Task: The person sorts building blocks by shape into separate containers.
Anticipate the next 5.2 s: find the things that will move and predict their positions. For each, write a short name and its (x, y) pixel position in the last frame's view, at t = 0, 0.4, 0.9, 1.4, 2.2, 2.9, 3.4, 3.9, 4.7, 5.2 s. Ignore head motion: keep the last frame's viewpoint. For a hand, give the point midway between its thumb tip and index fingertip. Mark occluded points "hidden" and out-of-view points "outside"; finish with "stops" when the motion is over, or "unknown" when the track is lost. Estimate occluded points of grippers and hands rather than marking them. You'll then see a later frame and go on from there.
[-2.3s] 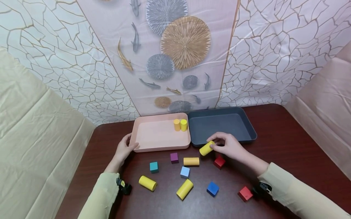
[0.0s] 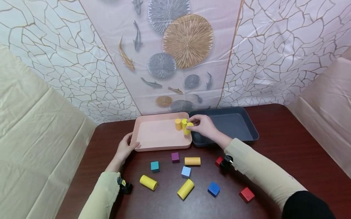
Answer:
right hand: (190, 125) (189, 126) (187, 128) (188, 129) (188, 128) (189, 127) (191, 127) (195, 131) (195, 144) (198, 149)

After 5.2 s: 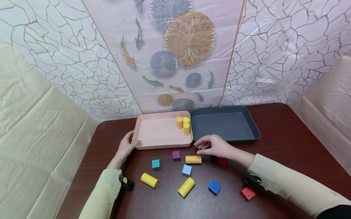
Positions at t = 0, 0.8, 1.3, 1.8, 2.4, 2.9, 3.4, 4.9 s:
orange cylinder block: (194, 159) (194, 159) (194, 159) (194, 159) (194, 159) (193, 159) (192, 157) (191, 148)
right hand: (199, 148) (200, 154) (200, 156) (201, 158) (201, 160) (202, 161) (201, 158) (197, 145)

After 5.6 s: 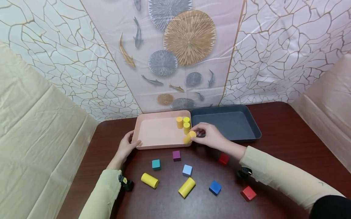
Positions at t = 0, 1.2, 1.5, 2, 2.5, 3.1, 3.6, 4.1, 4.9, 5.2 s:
right hand: (195, 135) (192, 132) (192, 133) (192, 133) (192, 133) (192, 133) (192, 132) (192, 132) (191, 140) (189, 145)

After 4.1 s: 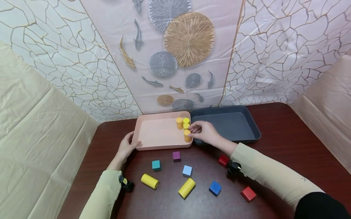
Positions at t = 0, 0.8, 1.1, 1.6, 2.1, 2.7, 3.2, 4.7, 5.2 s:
right hand: (192, 132) (190, 140) (189, 146) (188, 151) (188, 157) (190, 164) (190, 170) (193, 176) (193, 178)

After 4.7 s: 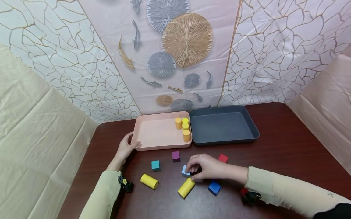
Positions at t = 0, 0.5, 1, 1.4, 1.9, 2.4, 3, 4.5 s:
yellow cylinder block: (186, 188) (186, 188) (186, 188) (186, 188) (185, 186) (185, 186) (185, 179) (182, 142)
right hand: (192, 175) (192, 178) (192, 181) (192, 183) (192, 184) (193, 181) (190, 175) (186, 137)

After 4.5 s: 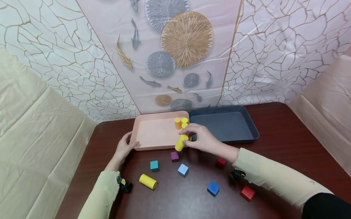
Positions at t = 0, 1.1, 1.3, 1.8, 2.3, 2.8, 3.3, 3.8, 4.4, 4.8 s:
yellow cylinder block: (182, 143) (181, 126) (181, 126) (179, 129) stops
right hand: (186, 137) (184, 123) (183, 122) (181, 125) (180, 126) (181, 126) (181, 126) (181, 126) (176, 129) (171, 133)

